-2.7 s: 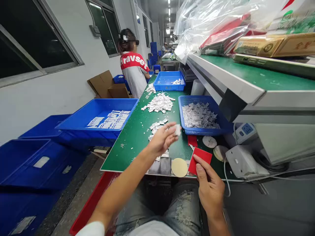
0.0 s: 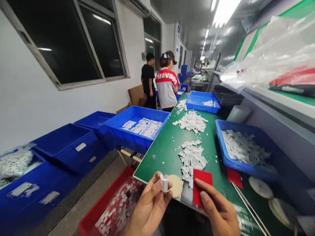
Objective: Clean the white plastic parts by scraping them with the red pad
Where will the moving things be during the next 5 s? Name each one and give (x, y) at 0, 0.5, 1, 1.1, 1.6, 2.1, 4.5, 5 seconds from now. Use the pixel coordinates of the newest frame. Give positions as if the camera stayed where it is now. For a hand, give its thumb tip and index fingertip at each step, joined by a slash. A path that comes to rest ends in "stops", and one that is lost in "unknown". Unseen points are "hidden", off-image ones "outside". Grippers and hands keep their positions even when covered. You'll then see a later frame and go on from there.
red sanding pad: hidden (205, 195) (214, 204) (217, 209) (251, 192) (243, 196) (211, 181) (173, 210)
white plastic part: (164, 184) (173, 187) (183, 189) (185, 192) (202, 207) (224, 233) (162, 180) (168, 193)
left hand: (165, 183)/(160, 176) (175, 188)/(163, 177) (183, 184)/(180, 181) (186, 186)/(183, 184) (205, 205)/(202, 200) (222, 233)/(211, 221) (163, 181)/(153, 171) unknown

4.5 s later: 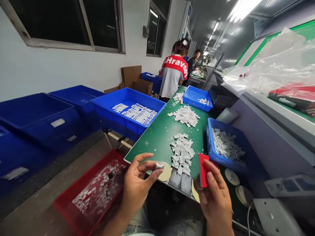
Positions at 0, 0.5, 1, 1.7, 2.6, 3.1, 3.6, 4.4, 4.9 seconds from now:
red sanding pad: (204, 170) (171, 194) (192, 162) (201, 176) (190, 194) (205, 176) (204, 167) (197, 194) (197, 168)
white plastic part: (159, 166) (166, 178) (174, 195) (175, 174) (179, 185) (169, 174) (178, 184) (176, 176) (168, 179)
right hand: (209, 170)/(205, 164) (182, 193)/(176, 184) (197, 177)/(191, 168) (199, 177)/(194, 159) (194, 177)/(186, 163) (205, 178)/(193, 165) (201, 174)/(190, 163) (200, 185)/(184, 169) (199, 165)/(188, 156)

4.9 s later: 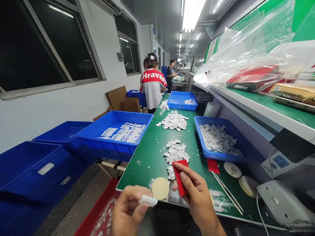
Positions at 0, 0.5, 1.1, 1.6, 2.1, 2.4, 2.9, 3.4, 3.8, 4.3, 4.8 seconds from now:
red sanding pad: (181, 176) (170, 191) (184, 192) (191, 182) (207, 201) (217, 206) (201, 201) (187, 196) (157, 212) (165, 175) (176, 189)
white plastic part: (148, 201) (158, 206) (159, 192) (172, 202) (188, 214) (222, 143) hidden hidden hidden hidden hidden
white plastic part: hidden hidden hidden hidden hidden hidden (171, 140) (141, 167) (147, 193) (146, 196) (155, 192)
left hand: (149, 198)/(138, 197) (155, 200)/(159, 200) (162, 189)/(153, 176) unknown
right hand: (180, 172)/(172, 165) (166, 167)/(159, 158) (184, 190)/(173, 184) (185, 195)/(176, 184) (207, 194)/(195, 184) (217, 199)/(205, 190) unknown

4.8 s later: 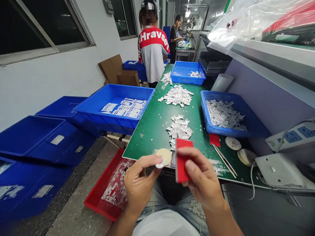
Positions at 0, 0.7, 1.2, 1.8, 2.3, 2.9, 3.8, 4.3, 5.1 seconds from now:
red sanding pad: (184, 160) (192, 150) (157, 225) (201, 152) (202, 143) (198, 148) (235, 170) (224, 156) (175, 171)
white plastic part: (160, 162) (154, 161) (165, 163) (155, 153) (172, 167) hidden hidden hidden hidden
white plastic part: hidden hidden hidden hidden hidden hidden (187, 114) (166, 109) (166, 130)
left hand: (160, 164)/(160, 164) (159, 162)/(150, 160) (165, 170)/(139, 164) (156, 154)/(151, 148) (174, 173)/(157, 177) unknown
right hand: (181, 162)/(172, 153) (193, 152)/(184, 146) (170, 217)/(147, 205) (199, 153)/(193, 144) (196, 155)/(186, 145) (201, 159)/(187, 152) (242, 171)/(224, 173) (234, 155)/(226, 144) (175, 168)/(165, 166)

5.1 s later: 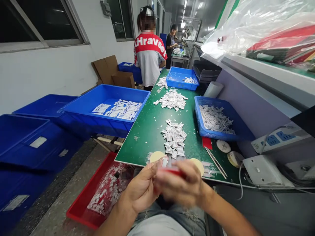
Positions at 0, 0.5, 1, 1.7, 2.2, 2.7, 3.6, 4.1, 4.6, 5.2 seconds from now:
red sanding pad: (171, 172) (189, 160) (184, 150) (179, 175) (176, 160) (199, 149) (226, 171) (206, 160) (186, 154) (191, 152)
white plastic part: (162, 132) (162, 157) (166, 167) (162, 173) (166, 172) (170, 170) hidden hidden hidden hidden
white plastic part: hidden hidden hidden hidden hidden hidden (185, 123) (176, 145) (167, 152) (150, 163)
right hand: (171, 170)/(161, 167) (187, 172)/(190, 158) (185, 163)/(181, 147) (181, 179)/(179, 166) (184, 169)/(179, 153) (198, 168)/(196, 151) (235, 169)/(223, 161) (203, 169)/(207, 152) (185, 166)/(183, 148) (192, 163)/(193, 146)

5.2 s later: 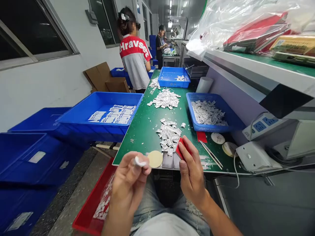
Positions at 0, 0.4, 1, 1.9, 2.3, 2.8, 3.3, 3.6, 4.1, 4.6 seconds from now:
red sanding pad: (181, 148) (183, 204) (185, 138) (190, 157) (188, 169) (177, 172) (190, 147) (193, 153) (181, 163) (185, 152)
white plastic part: (140, 162) (163, 171) (171, 172) (154, 157) (160, 162) (162, 172) (154, 163) (160, 167) (162, 168) (171, 168)
left hand: (143, 167)/(135, 159) (161, 165)/(163, 160) (170, 170)/(166, 162) (156, 160)/(146, 160) (160, 165)/(148, 162) (163, 171)/(147, 168) (155, 166)/(146, 159) (158, 167)/(156, 163) (166, 172)/(159, 169) (171, 163)/(172, 165)
right hand: (183, 159)/(181, 142) (179, 200)/(167, 196) (189, 161)/(180, 152) (193, 158)/(187, 145) (187, 159)/(181, 151) (177, 155)/(174, 143) (190, 143)/(186, 141) (197, 152)/(190, 149) (177, 152)/(171, 146) (184, 163)/(176, 153)

